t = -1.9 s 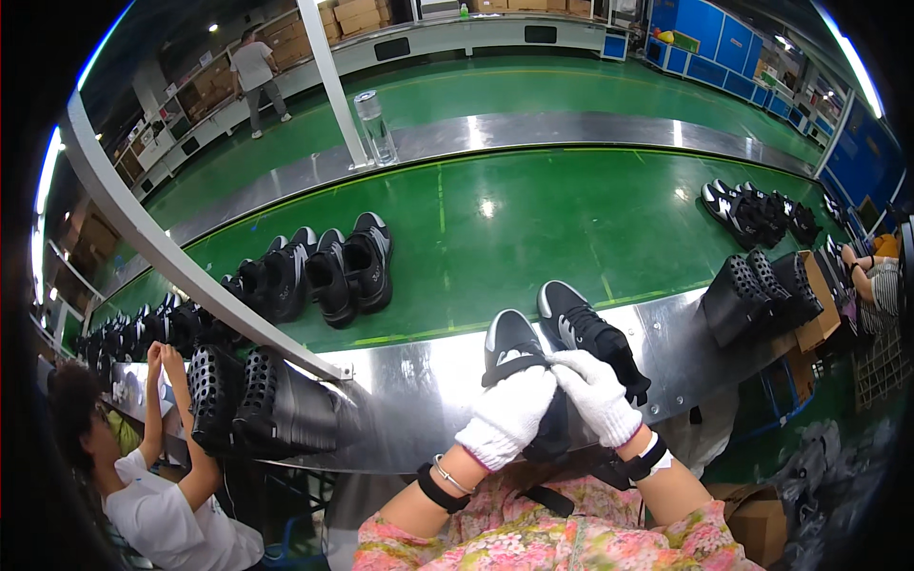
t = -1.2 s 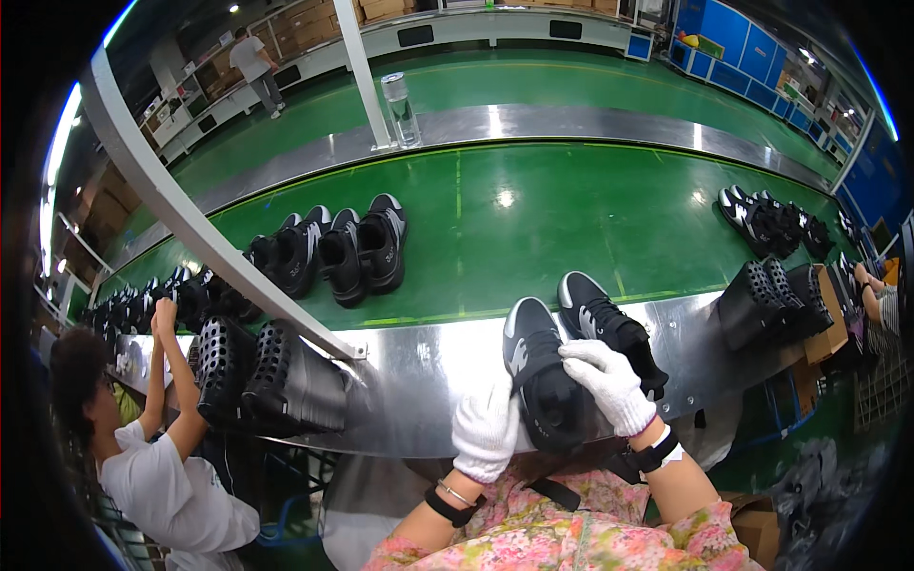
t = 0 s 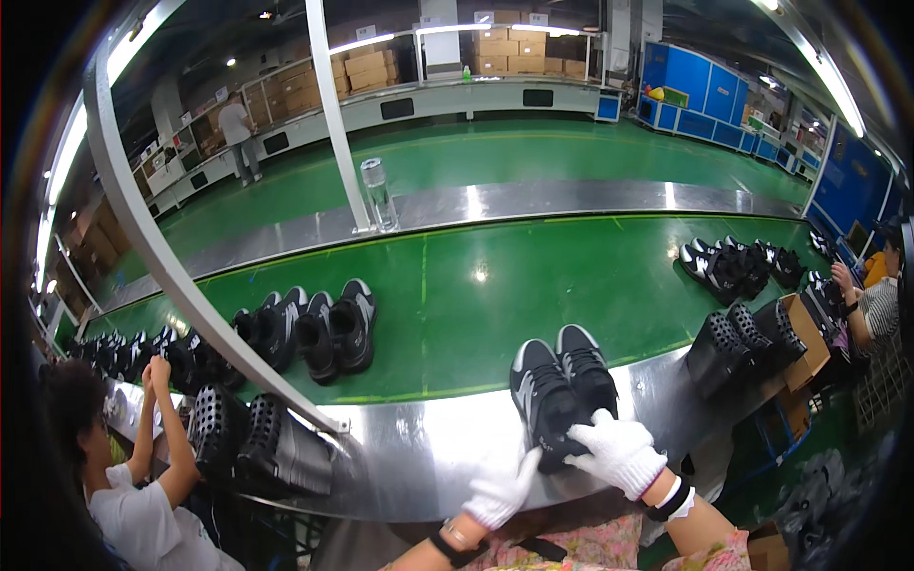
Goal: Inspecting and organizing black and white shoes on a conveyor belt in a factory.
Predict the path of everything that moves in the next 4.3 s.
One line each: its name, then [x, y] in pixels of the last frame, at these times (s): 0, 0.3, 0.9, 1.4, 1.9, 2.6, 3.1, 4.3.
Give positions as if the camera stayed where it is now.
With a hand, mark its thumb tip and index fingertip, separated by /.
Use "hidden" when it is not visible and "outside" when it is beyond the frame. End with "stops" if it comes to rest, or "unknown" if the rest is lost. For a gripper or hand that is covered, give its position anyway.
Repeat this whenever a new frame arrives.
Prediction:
black and white sneaker: [546, 403] [492, 350] [523, 314] stops
black and white sneaker: [587, 374] [529, 328] [546, 312] stops
short stack of black perforated shoe inserts: hidden hidden [786, 334] [786, 334] [773, 334] [789, 368] [785, 409] [669, 400]
left hand: [537, 462]/[524, 443] [496, 482]/[487, 459] [488, 467]/[479, 439] [576, 492]/[581, 451] [577, 489]/[586, 444] [585, 489]/[588, 445] [589, 490]/[593, 447] [592, 486]/[597, 445]
right hand: [569, 460]/[578, 435] [500, 383]/[503, 367] [639, 410]/[638, 390] [760, 389]/[762, 389] [758, 372]/[758, 367] [766, 386]/[764, 389] [757, 433]/[757, 432] [677, 450]/[680, 444]

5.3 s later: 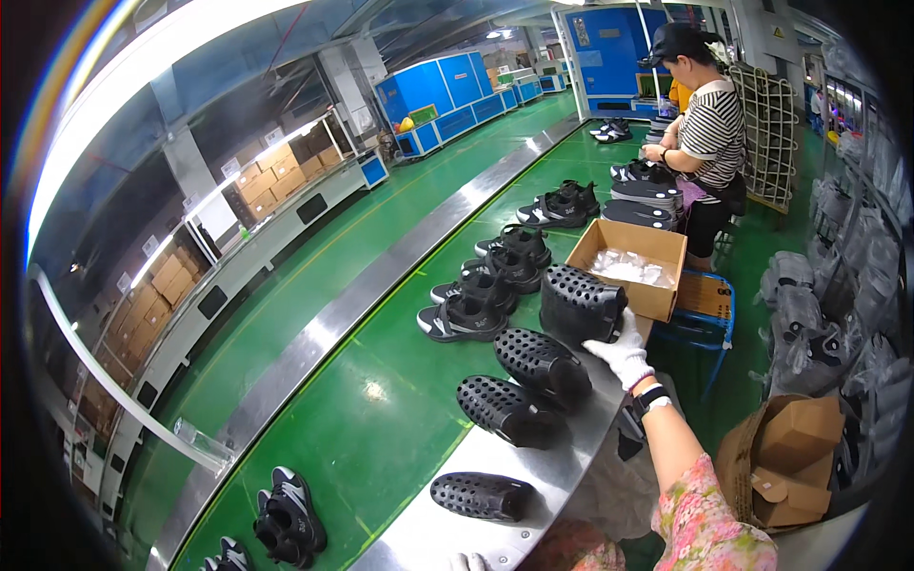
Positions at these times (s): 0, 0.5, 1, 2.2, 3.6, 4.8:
tall stack of black perforated shoe inserts: [581, 305] [600, 290] [601, 288] [587, 289] stops
stack of black perforated shoe inserts: [543, 367] [543, 367] [543, 367] [559, 347] [587, 320] [574, 316]
stack of black perforated shoe inserts: [511, 411] [511, 411] [511, 411] [511, 411] [511, 411] [562, 356]
left hand: outside/[472, 555] outside/[477, 556] outside/[480, 556] outside/[488, 554] outside/[494, 551] [531, 568]/[504, 547]
right hand: [589, 344]/[622, 305] [605, 327]/[635, 292] [611, 325]/[638, 291] [588, 386]/[614, 331] [597, 349]/[632, 303] [578, 372]/[592, 327]

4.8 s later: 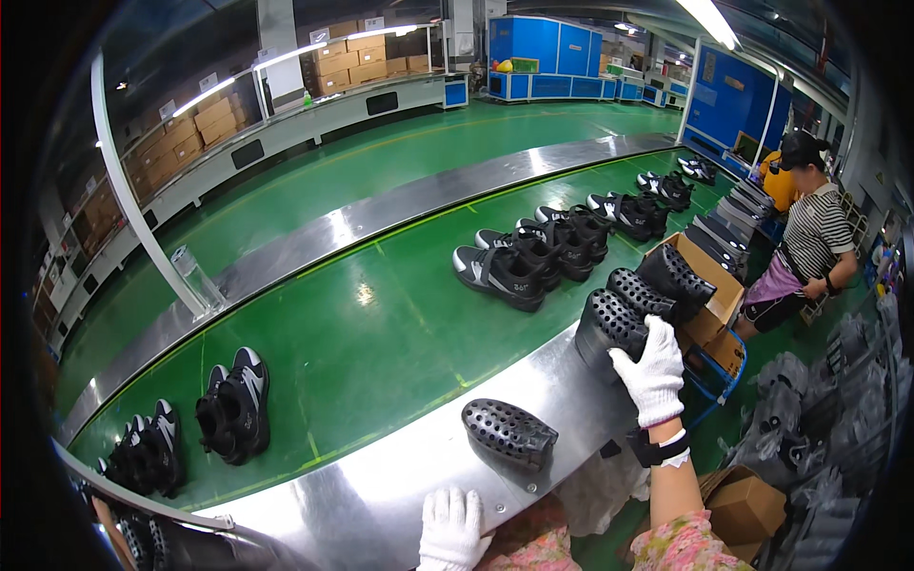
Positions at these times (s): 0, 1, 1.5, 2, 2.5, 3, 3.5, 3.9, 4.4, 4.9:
short stack of black perforated shoe inserts: [510, 434] [553, 372] [554, 359] hidden hidden hidden hidden hidden hidden hidden
left hand: [488, 530]/[471, 498] [471, 534]/[452, 515] [339, 545]/[328, 545] [352, 539]/[339, 539] [377, 550]/[367, 547] outside [212, 560]/[172, 561] outside outside/[151, 566] outside
right hand: [617, 353]/[650, 317] [575, 398]/[570, 362] [570, 376]/[570, 341] unknown

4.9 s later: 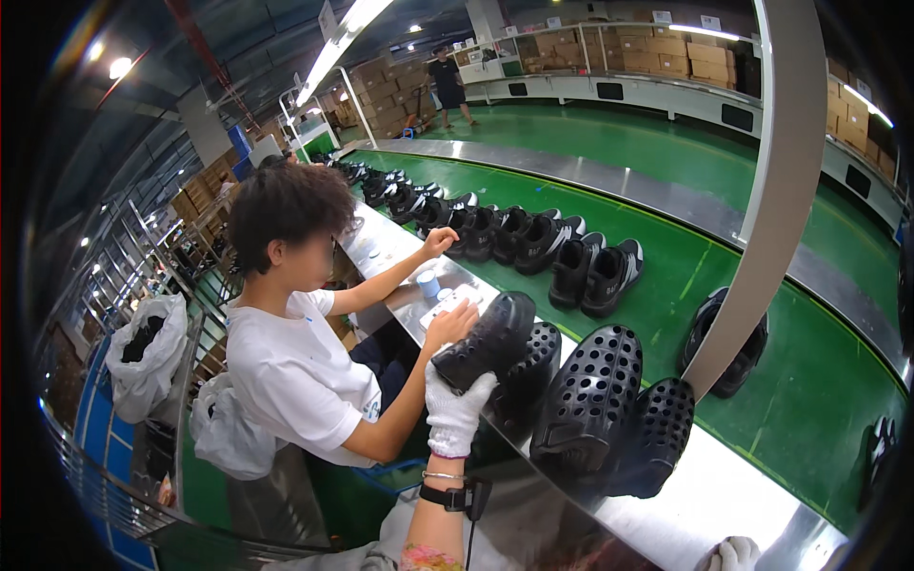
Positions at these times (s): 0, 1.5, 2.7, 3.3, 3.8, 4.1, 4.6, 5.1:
small stack of black perforated shoe inserts: [486, 343] [436, 380] [525, 356] [528, 371] stops
single black perforated shoe insert: hidden hidden hidden [526, 347] [441, 346] [432, 450] [445, 497] [501, 557]
left hand: [492, 376]/[456, 350] [451, 421]/[409, 394] [506, 385]/[489, 356] [480, 376]/[504, 362] [438, 414]/[413, 377] [378, 473]/[411, 450] [398, 521]/[421, 509] outside/[453, 564]

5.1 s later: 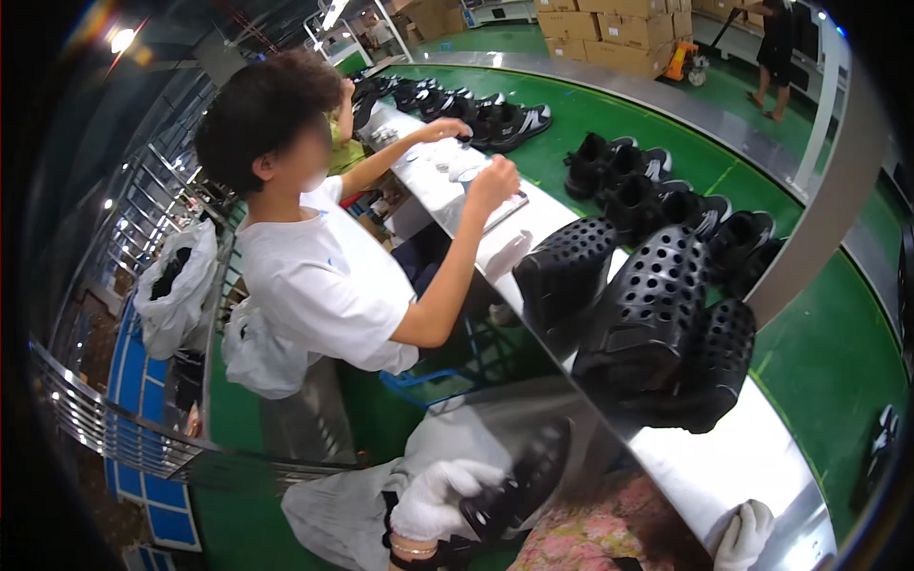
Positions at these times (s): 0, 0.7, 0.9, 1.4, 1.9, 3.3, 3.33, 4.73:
single black perforated shoe insert: [520, 480] [708, 445] [708, 448] [708, 448] [708, 448] hidden hidden hidden
left hand: [452, 501]/[468, 483] [703, 495]/[710, 480] [672, 497]/[678, 471] [601, 383]/[577, 317] [560, 340]/[545, 311] [710, 483]/[725, 455] [713, 486]/[728, 458] [741, 523]/[750, 506]
right hand: [734, 529]/[745, 508] [708, 516]/[723, 494] [690, 518]/[714, 490] [658, 453]/[725, 392] [659, 412]/[721, 359] outside outside [753, 563]/[761, 554]

